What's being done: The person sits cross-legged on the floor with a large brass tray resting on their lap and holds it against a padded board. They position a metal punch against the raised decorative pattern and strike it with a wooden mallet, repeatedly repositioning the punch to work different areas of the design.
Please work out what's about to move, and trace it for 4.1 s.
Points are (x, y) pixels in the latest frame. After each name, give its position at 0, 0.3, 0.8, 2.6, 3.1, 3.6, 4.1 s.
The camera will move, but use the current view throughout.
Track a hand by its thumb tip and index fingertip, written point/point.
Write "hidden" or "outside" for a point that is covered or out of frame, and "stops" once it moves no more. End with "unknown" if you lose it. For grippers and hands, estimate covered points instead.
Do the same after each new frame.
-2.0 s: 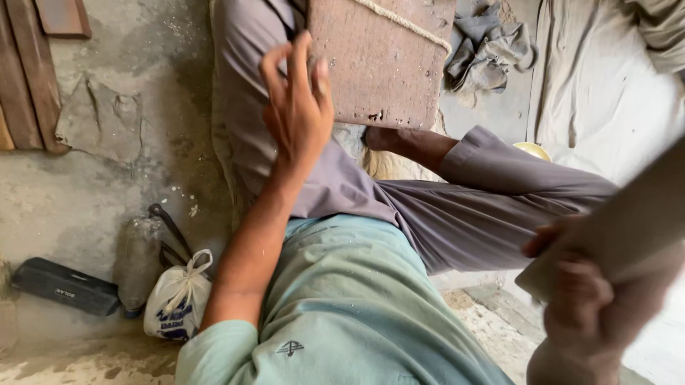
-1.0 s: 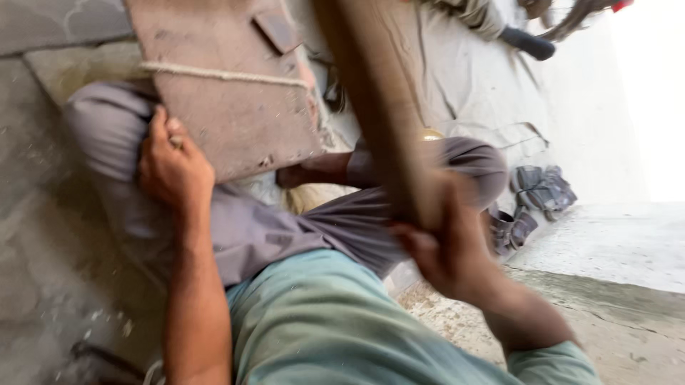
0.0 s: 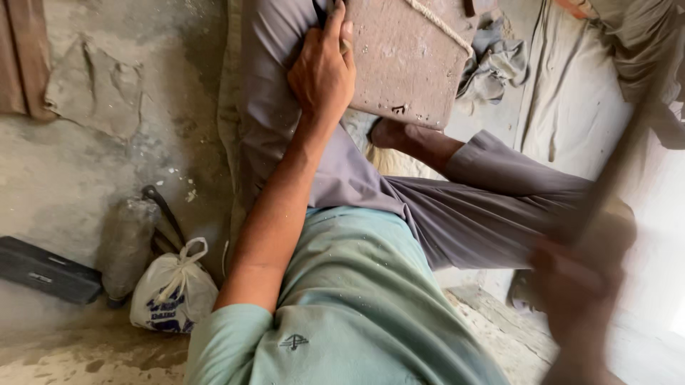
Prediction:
wooden mallet stick: (621, 166) (609, 264) hidden hidden hidden hidden hidden
metal punch: (345, 45) (343, 43) (373, 80) hidden hidden (357, 155) outside
engraved brass tray: hidden hidden hidden (548, 73) outside (401, 1) outside
white rope: (441, 26) (441, 26) (441, 26) (441, 26) (436, 59) (430, 92) outside
small square brown block: (482, 6) (482, 6) (482, 6) (218, 20) hidden hidden hidden
left hand: (354, 13)/outside (350, 11)/outside (383, 67)/(388, 30) outside/(171, 2) outside (370, 156)/(353, 129) outside
right hand: (542, 248)/(531, 227) (544, 234)/(538, 198) (599, 231)/(560, 219) outside outside/(568, 15) outside (450, 101)/(442, 47)

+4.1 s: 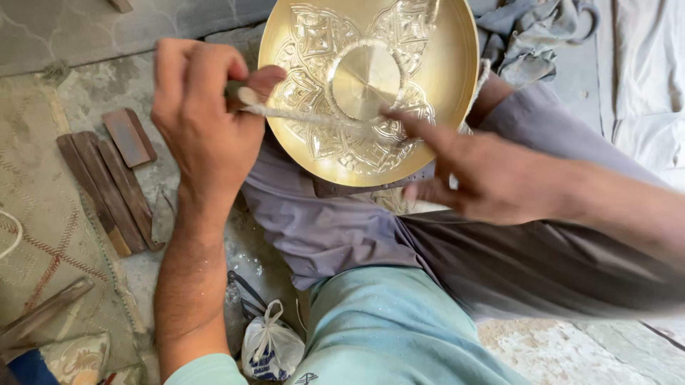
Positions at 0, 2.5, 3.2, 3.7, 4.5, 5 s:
wooden mallet stick: hidden hidden (535, 222) (577, 196) (541, 224) (533, 269)
metal punch: (236, 96) (236, 147) (310, 185) (392, 134) (457, 167) (458, 187)
engraved brass tray: (366, 81) (374, 101) stops
white rope: (316, 120) (314, 89) (311, 105) stops
left hand: (275, 68)/(225, 73) (252, 142)/(238, 131) (328, 183)/(314, 177) (412, 148)/(397, 125) (441, 160)/(459, 158) (441, 175)/(451, 177)
right hand: (425, 182)/(407, 120) (518, 45)/(511, 19) (511, 219)/(552, 203) (564, 195)/(584, 195) (502, 260)/(542, 238) (484, 269)/(514, 262)

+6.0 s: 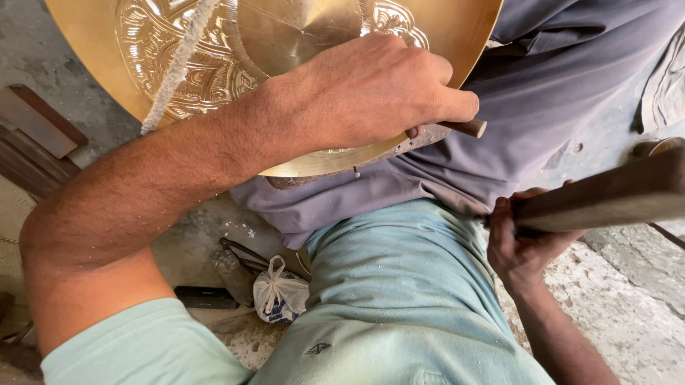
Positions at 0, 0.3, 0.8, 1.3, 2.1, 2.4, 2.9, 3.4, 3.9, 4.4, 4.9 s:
wooden mallet stick: (594, 201) (516, 181) (597, 178) (540, 188) (560, 185) (565, 197) (538, 166) (593, 208) (593, 196) (516, 174) (508, 182)
metal punch: (460, 126) (456, 130) (458, 111) (452, 127) (446, 129) (444, 133) (441, 122) (441, 134) (445, 126) (441, 136) (443, 144)
left hand: (427, 108)/(452, 106) (430, 115)/(452, 114) (425, 107)/(446, 98) (425, 114)/(449, 110) (419, 125)/(442, 113) (414, 130)/(451, 122) (409, 118)/(437, 111) (412, 123)/(450, 122) (416, 128)/(435, 113) (414, 125)/(429, 117) (412, 132)/(439, 126)
right hand: (516, 208)/(548, 186) (504, 207)/(550, 186) (531, 201)/(600, 185) (501, 203)/(563, 189) (504, 200)/(561, 182) (505, 205)/(562, 194) (521, 197)/(586, 172) (506, 199)/(557, 185) (513, 201)/(564, 183) (513, 193)/(560, 179) (508, 188)/(553, 170)

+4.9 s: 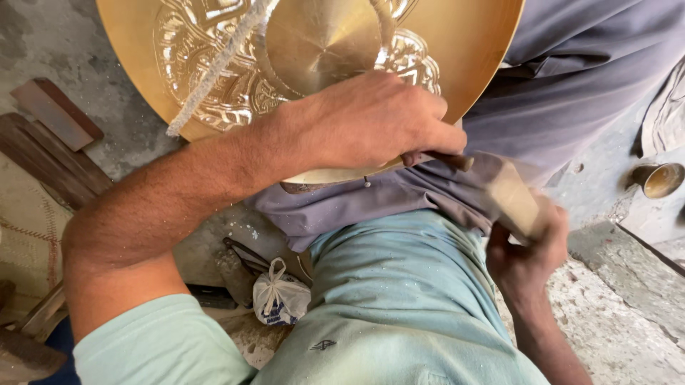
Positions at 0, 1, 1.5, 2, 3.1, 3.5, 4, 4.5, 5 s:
wooden mallet stick: (512, 201) (439, 206) (439, 206) (439, 206) (433, 168) (510, 164) hidden outside outside
metal punch: (449, 159) (228, 234) (230, 226) (236, 223) (255, 163) (345, 101) (379, 91) stops
left hand: (420, 146)/(447, 142) (261, 215)/(231, 213) (263, 209)/(237, 204) (265, 199)/(244, 199) (291, 156)/(266, 144) (370, 114)/(349, 82) (396, 112)/(376, 85) (397, 111)/(376, 91) (398, 115)/(378, 92)

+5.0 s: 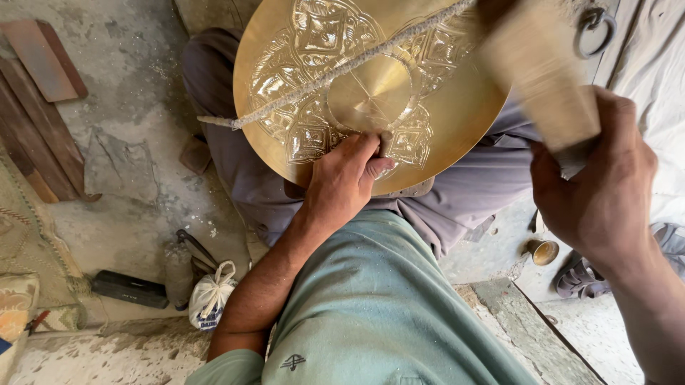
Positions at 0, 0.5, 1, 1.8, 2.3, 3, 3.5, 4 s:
wooden mallet stick: (546, 91) (501, 121) (504, 142) (514, 122) (509, 118) (491, 145) (491, 164) (474, 123)
metal punch: (384, 144) (383, 142) (382, 148) (390, 147) (391, 145) (389, 149) (393, 152) (336, 163)
left hand: (392, 163)/(381, 142) (392, 161)/(381, 139) (391, 164)/(380, 142) (391, 166)/(387, 143) (390, 165)/(387, 141) (389, 168)/(387, 143) (391, 167)/(391, 145) (361, 160)/(343, 157)
right hand: (543, 145)/(557, 113) (547, 147)/(547, 131) (548, 152)/(548, 124) (538, 159)/(558, 119) (536, 172)/(545, 141) (533, 175)/(547, 148) (537, 177)/(540, 156) (551, 120)/(547, 82)

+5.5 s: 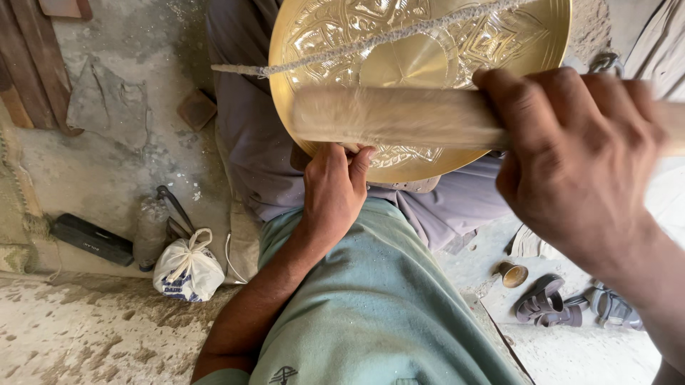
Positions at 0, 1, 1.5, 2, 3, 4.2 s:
wooden mallet stick: (471, 120) (455, 127) (487, 152) (551, 223) (458, 244) (457, 248)
metal punch: (351, 149) hidden hidden (435, 162) (431, 196) (432, 199)
left hand: (374, 148)/(354, 145) (370, 152)/(355, 145) (361, 150)/(346, 131) (421, 171)/(449, 152) (413, 184)/(433, 188) (412, 185)/(435, 191)
right hand: (513, 98)/(505, 84) (517, 107)/(511, 93) (539, 138)/(536, 124) (493, 243)/(519, 234) (446, 240)/(455, 249) (441, 256)/(451, 264)

